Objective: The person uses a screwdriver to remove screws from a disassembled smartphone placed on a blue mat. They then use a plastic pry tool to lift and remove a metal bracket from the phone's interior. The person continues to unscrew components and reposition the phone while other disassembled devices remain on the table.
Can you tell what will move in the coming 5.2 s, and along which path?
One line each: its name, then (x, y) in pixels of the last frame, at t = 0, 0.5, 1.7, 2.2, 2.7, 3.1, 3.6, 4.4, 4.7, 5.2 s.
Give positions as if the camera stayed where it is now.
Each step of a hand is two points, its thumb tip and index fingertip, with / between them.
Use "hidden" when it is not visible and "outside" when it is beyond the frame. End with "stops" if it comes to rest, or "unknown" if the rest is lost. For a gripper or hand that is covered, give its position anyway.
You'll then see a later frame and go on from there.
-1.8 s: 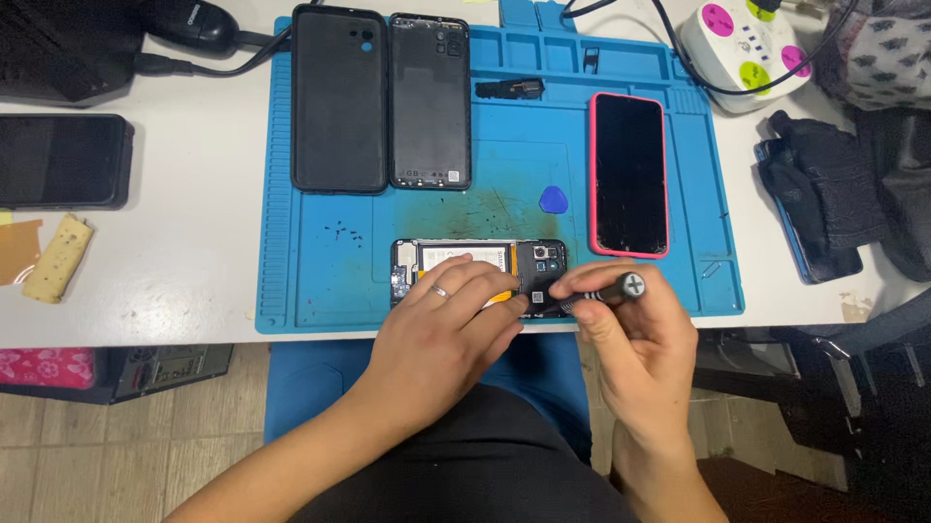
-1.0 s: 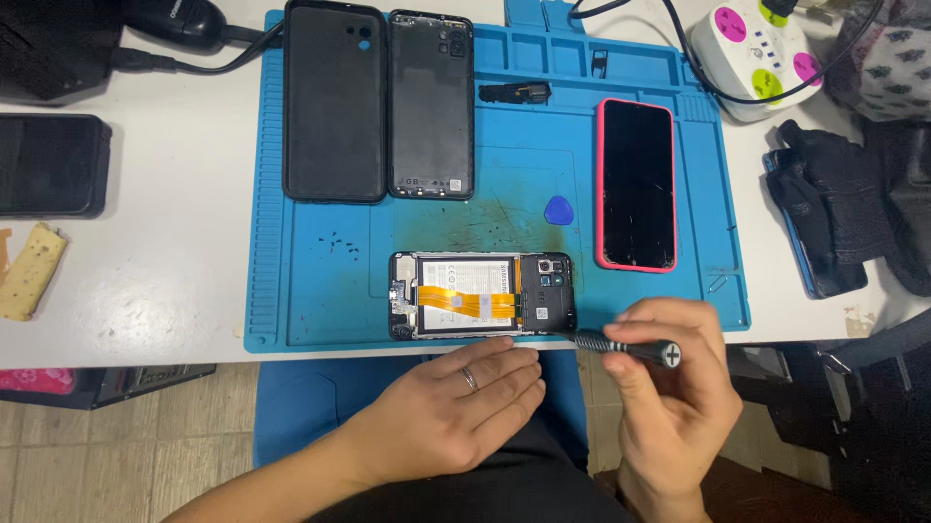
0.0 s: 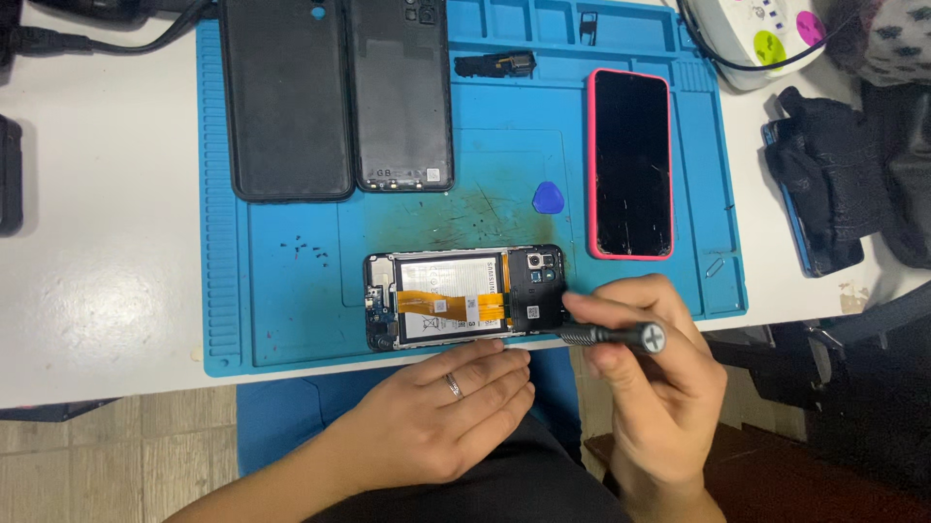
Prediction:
black precision screwdriver: (602, 336) (605, 320) (658, 302) (653, 307) (621, 315) (625, 326) (632, 332) (641, 301) (628, 328) (630, 314)
left hand: (513, 409)/(529, 393) (517, 412)/(533, 399) (499, 386)/(517, 360) (490, 377)/(512, 347) (490, 379)/(512, 348) (485, 381)/(512, 351) (481, 377)/(510, 348) (460, 357)/(482, 313) (465, 360)/(478, 316) (466, 354)/(478, 309)
right hand: (596, 347)/(577, 308) (613, 328)/(589, 280) (630, 308)/(635, 282) (631, 305)/(636, 293) (615, 320)/(600, 282) (613, 335)/(585, 273) (623, 339)/(600, 318) (638, 306)/(641, 291) (613, 335)/(598, 304) (624, 323)/(601, 278)

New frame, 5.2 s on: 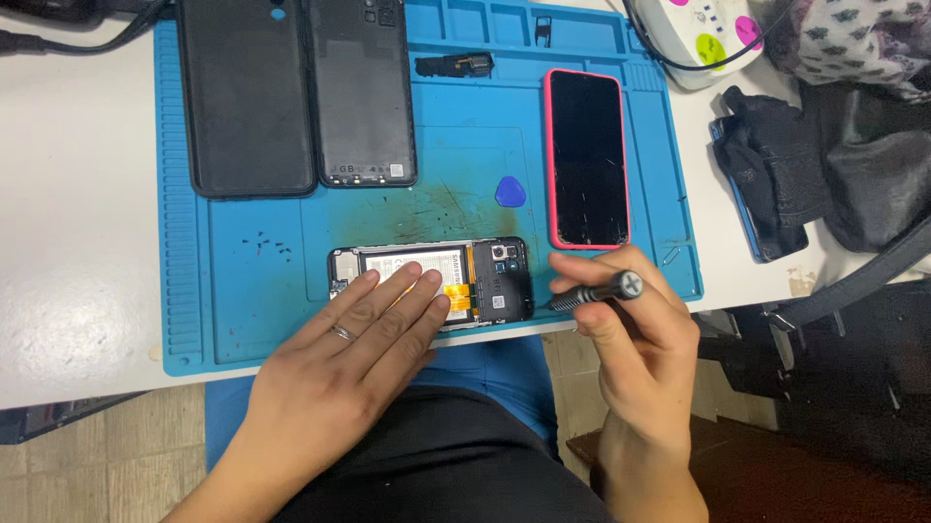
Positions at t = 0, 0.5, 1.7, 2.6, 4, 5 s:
black precision screwdriver: (589, 295) (582, 297) (592, 288) (597, 287) (603, 292) (605, 276)
right hand: (582, 303)/(562, 263) (571, 312)/(543, 271) (608, 285)/(582, 283) (573, 304)/(595, 268) (559, 300)/(564, 282) (590, 284)/(599, 246)

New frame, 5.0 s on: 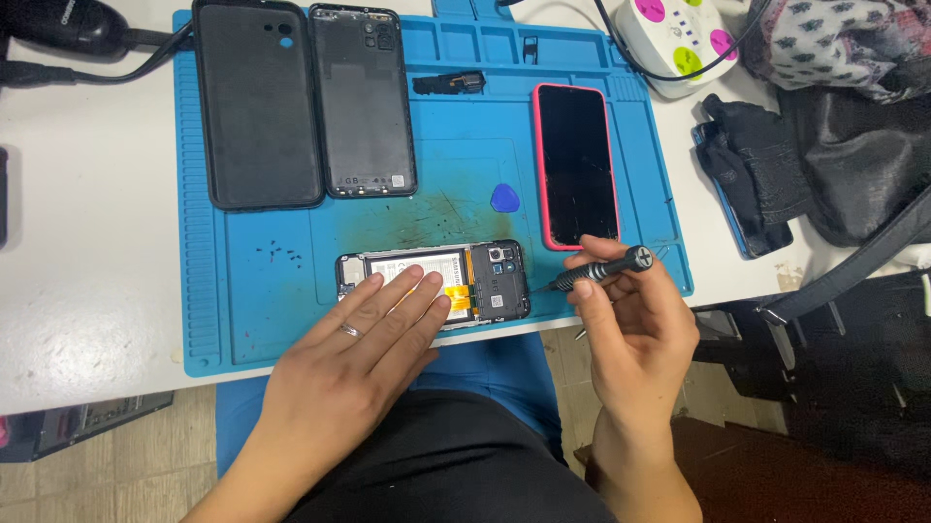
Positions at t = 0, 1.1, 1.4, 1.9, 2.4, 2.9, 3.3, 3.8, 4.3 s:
black precision screwdriver: (595, 272) (584, 281) (567, 275) (574, 267) stops
right hand: (581, 279)/(588, 244) (571, 286)/(582, 271) (572, 279)/(543, 273) (582, 270)/(555, 260) (576, 266)/(590, 237) (586, 271)/(568, 261) (598, 267)/(576, 258) (559, 277)/(587, 250) (544, 274)/(552, 260)

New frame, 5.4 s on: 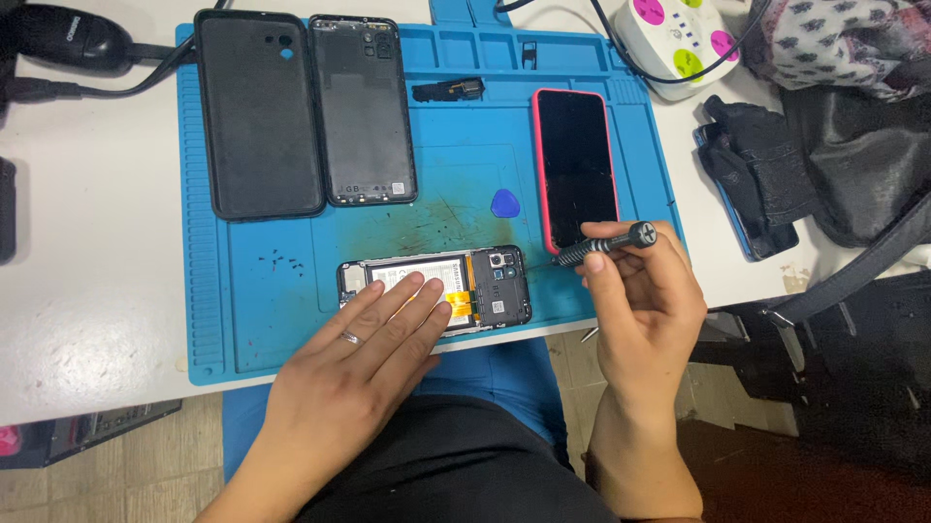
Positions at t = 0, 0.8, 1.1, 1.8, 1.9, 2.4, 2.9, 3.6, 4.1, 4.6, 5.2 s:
black precision screwdriver: (599, 247) (589, 252) (576, 259) (576, 250) (578, 246) (576, 249) (568, 248) (580, 242) (589, 232) (580, 229) (555, 243)
right hand: (595, 251)/(592, 234) (586, 256)/(584, 250) (582, 266)/(598, 255) (580, 251)/(576, 237) (592, 242)/(564, 231) (589, 245)/(560, 240) (556, 256)/(572, 208) (583, 244)/(569, 214) (566, 243)/(564, 224) (564, 234)/(560, 218) (543, 254)/(517, 234)

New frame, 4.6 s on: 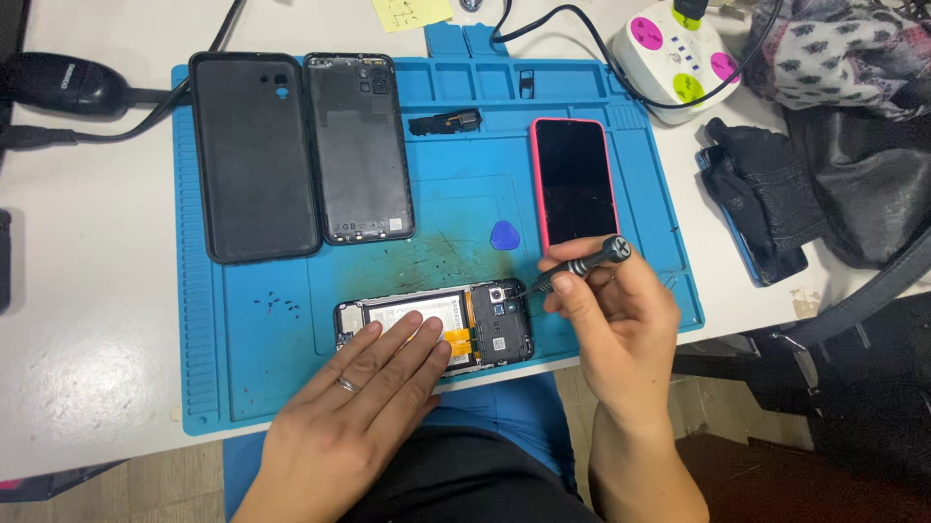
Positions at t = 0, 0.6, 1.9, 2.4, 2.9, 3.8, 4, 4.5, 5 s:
black precision screwdriver: (579, 267) (552, 286) (599, 286) (581, 285) (551, 271) (549, 260) (561, 263) (556, 263) (545, 259)
left hand: (439, 391)/(447, 343) (443, 391)/(454, 343) (427, 431)/(459, 378) (434, 401)/(457, 353) (430, 375)/(452, 333) (446, 381)/(456, 329) (447, 380)/(454, 333) stops
right hand: (562, 273)/(558, 256) (541, 299)/(513, 275) (572, 302)/(601, 277) (552, 299)/(564, 281) (549, 270)/(520, 256) (550, 269)/(548, 263) (534, 280)/(542, 261) (550, 263)/(544, 260) (551, 263)/(552, 249)

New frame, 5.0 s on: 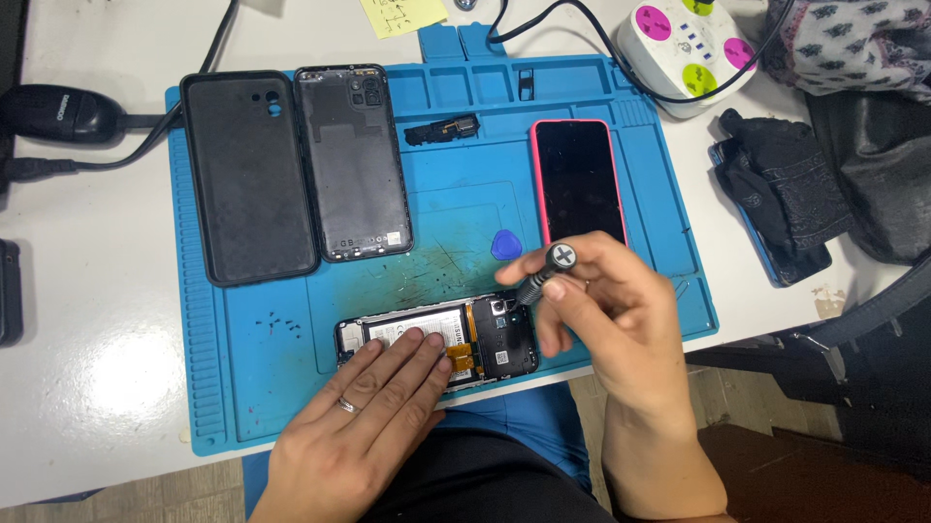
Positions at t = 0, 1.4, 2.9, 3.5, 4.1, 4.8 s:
black precision screwdriver: (540, 279) (569, 288) (649, 282) (636, 275) (578, 275) (636, 285)
opened smartphone with exposed battery and orange ribbon cable: (436, 347) (436, 347) (409, 247) (412, 287) (413, 289) (412, 267)
left hand: (446, 407)/(449, 362) (445, 406)/(452, 361) (385, 259)/(399, 228) (381, 284)/(416, 283) (390, 283)/(417, 287) (396, 276)/(398, 279)
right hand: (546, 283)/(547, 269) (539, 296)/(542, 294) (658, 274)/(652, 272) (647, 276)/(647, 261) (564, 281)/(574, 272) (632, 280)/(656, 278)

